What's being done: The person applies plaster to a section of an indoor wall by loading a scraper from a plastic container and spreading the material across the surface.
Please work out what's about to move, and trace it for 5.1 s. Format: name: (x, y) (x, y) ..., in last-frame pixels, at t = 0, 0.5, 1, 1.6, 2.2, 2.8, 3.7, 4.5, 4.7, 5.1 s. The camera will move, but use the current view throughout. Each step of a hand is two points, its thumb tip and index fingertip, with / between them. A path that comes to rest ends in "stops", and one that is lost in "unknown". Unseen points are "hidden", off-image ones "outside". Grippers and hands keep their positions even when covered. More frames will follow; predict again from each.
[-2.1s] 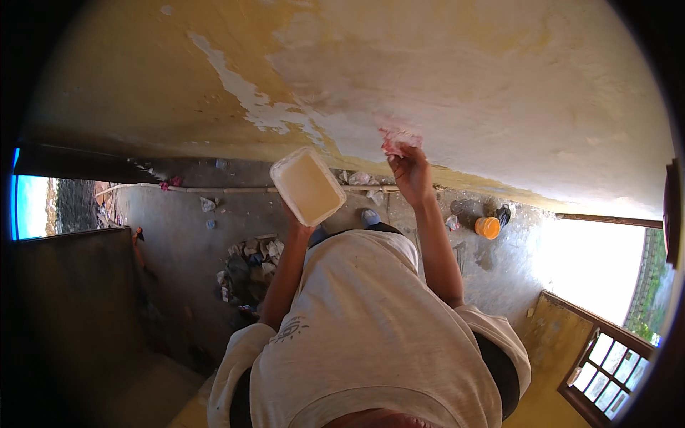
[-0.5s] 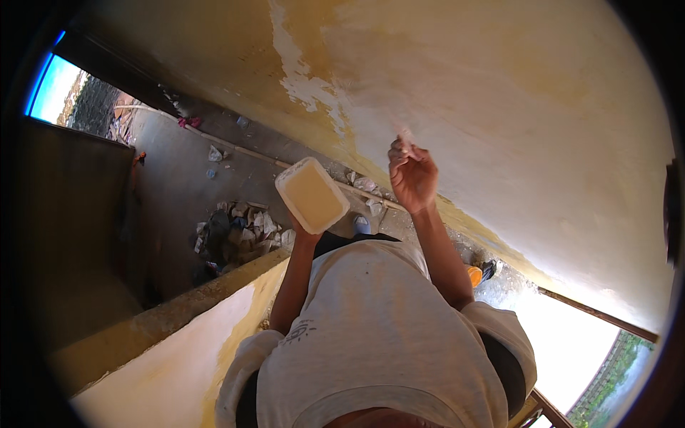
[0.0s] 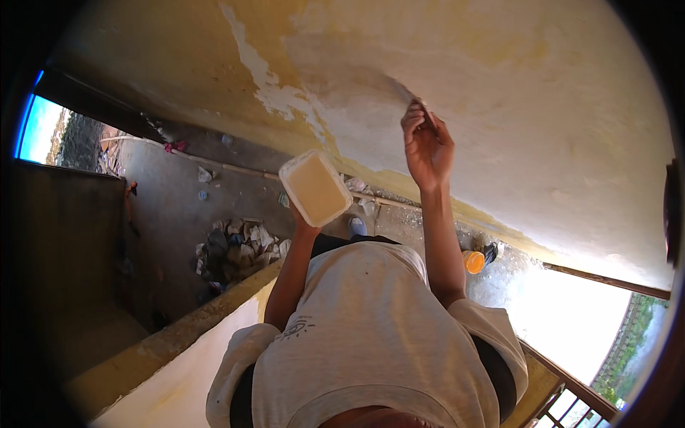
white plastic plaster container: (316, 188) (300, 183) (301, 176) (289, 174) (283, 172) (289, 173) (289, 173) (288, 174) (283, 172) (281, 174)
red flat plaster scraper: (415, 103) (321, 160) (298, 173) (296, 166) (280, 169) (269, 167) (266, 170) (278, 165) (271, 164) (290, 167)
left hand: (294, 193)/(307, 176) (275, 180)/(296, 168) (279, 164)/(301, 156) (270, 158)/(297, 152) (263, 158)/(288, 152) stops
right hand: (437, 116)/(420, 103) (335, 170)/(326, 172) (302, 165)/(311, 167) (300, 163)/(305, 162) (284, 165)/(289, 163) (270, 170)/(277, 171) (266, 176)/(274, 177) (277, 170)/(284, 171) (276, 161)/(282, 164) (291, 166)/(296, 161)

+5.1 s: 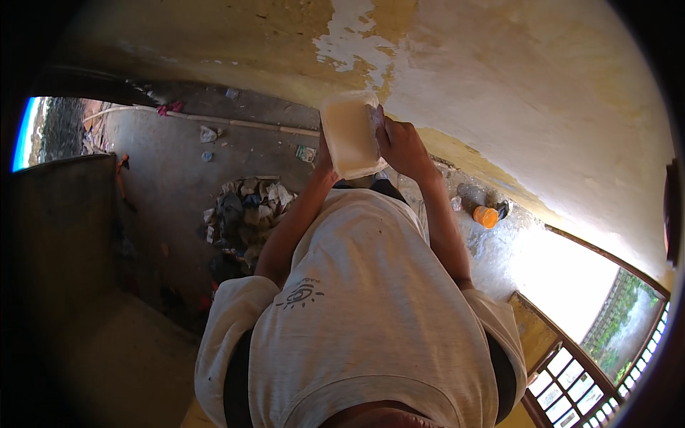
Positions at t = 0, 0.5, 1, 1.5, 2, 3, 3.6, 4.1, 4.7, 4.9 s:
white plastic plaster container: (353, 135) (352, 135) (354, 133) (355, 132) (367, 130) (384, 133) (400, 139) (402, 137) (410, 134) (420, 136)
red flat plaster scraper: (377, 129) (378, 124) (364, 132) (377, 127) (366, 127) (395, 132) (418, 128) (413, 130) (426, 134) (445, 135)
left hand: (333, 117)/(360, 112) (330, 117)/(357, 112) (327, 117)/(356, 112) (330, 111)/(365, 108) (333, 111)/(366, 108) (353, 116)/(383, 111) (382, 121)/(402, 111) (375, 118)/(398, 110) (383, 117)/(407, 109) (401, 121)/(425, 111)
right hand: (381, 130)/(383, 124) (387, 120)/(389, 123) (369, 130)/(373, 128) (386, 124)/(383, 114) (368, 134)/(371, 132) (401, 132)/(406, 132) (425, 131)/(429, 132) (419, 132)/(420, 133) (434, 133)/(428, 132) (457, 135)/(458, 143)

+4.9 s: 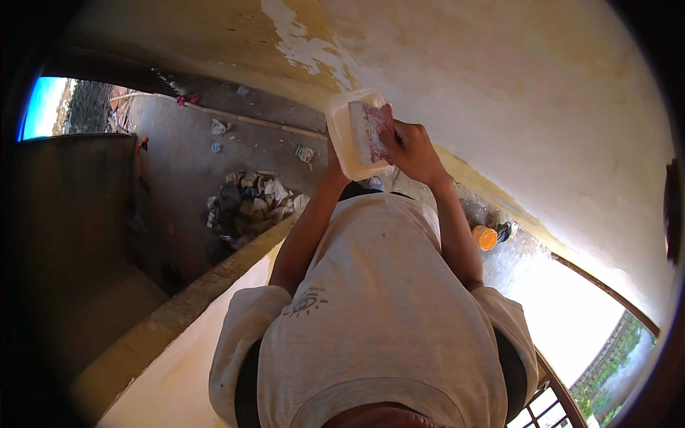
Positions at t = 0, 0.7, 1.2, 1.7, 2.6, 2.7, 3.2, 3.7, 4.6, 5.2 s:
white plastic plaster container: (360, 135) (345, 137) (327, 121) (312, 124) (307, 127) (308, 128) hidden hidden hidden (309, 120)
red flat plaster scraper: (371, 132) (369, 129) (344, 2) (383, 32) (359, 64) (339, 75) (512, 70) (334, 49) outside (330, 37)
left hand: (338, 120)/(368, 110) (324, 125)/(363, 115) (303, 114)/(325, 101) (289, 121)/(309, 108) (286, 125)/(305, 111) (286, 126)/(305, 111) unknown
right hand: (383, 131)/(391, 141) (392, 139)/(382, 138) (369, 11)/(355, 4) (406, 47)/(387, 32) (380, 79)/(365, 73) (357, 80)/(344, 76) (526, 114)/(525, 103) (350, 51)/(332, 47) (397, 2)/outside (346, 47)/(332, 44)

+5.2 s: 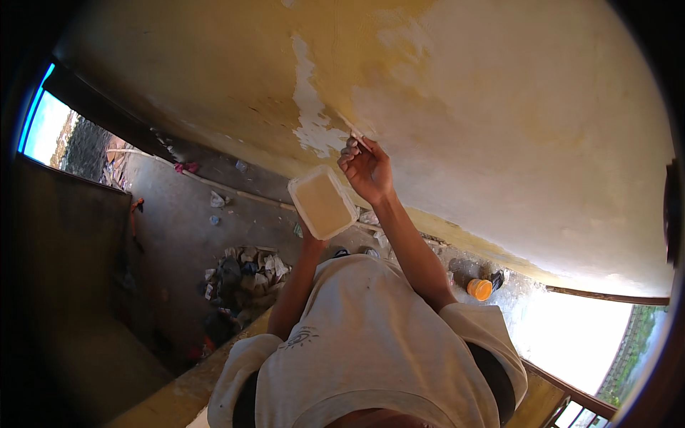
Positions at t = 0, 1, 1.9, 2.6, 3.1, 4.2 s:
red flat plaster scraper: (354, 132) (405, 141) (420, 140) (387, 158) (404, 168) (416, 142)
left hand: (302, 200)/(317, 187) (307, 213)/(321, 201) (314, 217)/(322, 202) (303, 208)/(320, 196) unknown
right hand: (367, 140)/(356, 138) (423, 155)/(417, 149) (439, 152)/(430, 144) (399, 161)/(387, 159) (411, 178)/(402, 173) (424, 161)/(413, 152)

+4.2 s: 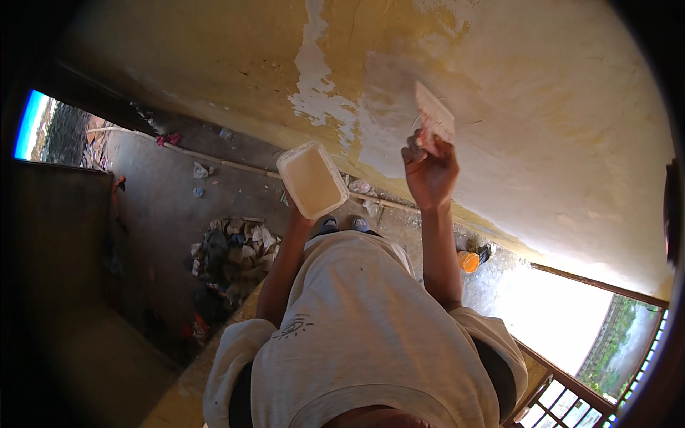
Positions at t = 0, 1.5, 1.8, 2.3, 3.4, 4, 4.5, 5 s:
white plastic plaster container: (312, 180) (302, 207) (302, 219) (330, 195) (342, 186) (333, 183) (354, 179) (382, 183)
red flat plaster scraper: (435, 118) (379, 166) (387, 160) (478, 130) (509, 160) (414, 166) (457, 177) (408, 179)
left hand: (294, 180)/(308, 167) (278, 213)/(296, 200) (278, 227)/(294, 213) (303, 197)/(321, 187) (321, 180)/(341, 175) (310, 181)/(328, 175) (334, 170)/(353, 165) (367, 161)/(392, 160)
right hand: (441, 138)/(431, 128) (379, 169)/(373, 170) (387, 162)/(383, 162) (488, 147)/(478, 141) (510, 180)/(503, 177) (413, 167)/(407, 168) (464, 188)/(457, 191) (419, 181)/(423, 184)

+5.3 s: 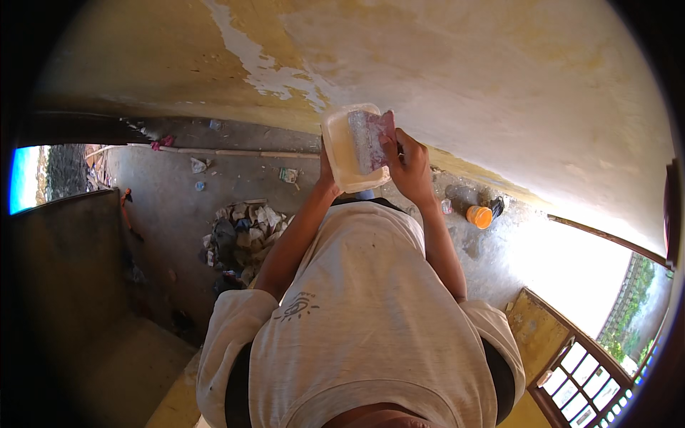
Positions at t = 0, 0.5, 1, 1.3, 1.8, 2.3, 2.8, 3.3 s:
white plastic plaster container: (355, 148) (360, 140) (323, 157) (310, 181) (326, 184) (327, 183) (333, 181) (334, 181)
red flat plaster scraper: (372, 140) (399, 139) (398, 134) (403, 112) (439, 124) (403, 112) (447, 130) (407, 122)
left hand: (335, 129)/(361, 123) (344, 127)/(370, 121) (300, 162)/(321, 145) (294, 191)/(297, 168) (325, 193)/(312, 169) (328, 196)/(313, 173) (324, 193)/(323, 168) (342, 196)/(323, 172)
right hand: (386, 140)/(390, 147) (415, 156)/(409, 148) (405, 146)/(400, 142) (414, 124)/(407, 121) (450, 140)/(441, 132) (419, 118)/(413, 117) (460, 147)/(449, 137) (415, 124)/(408, 121)

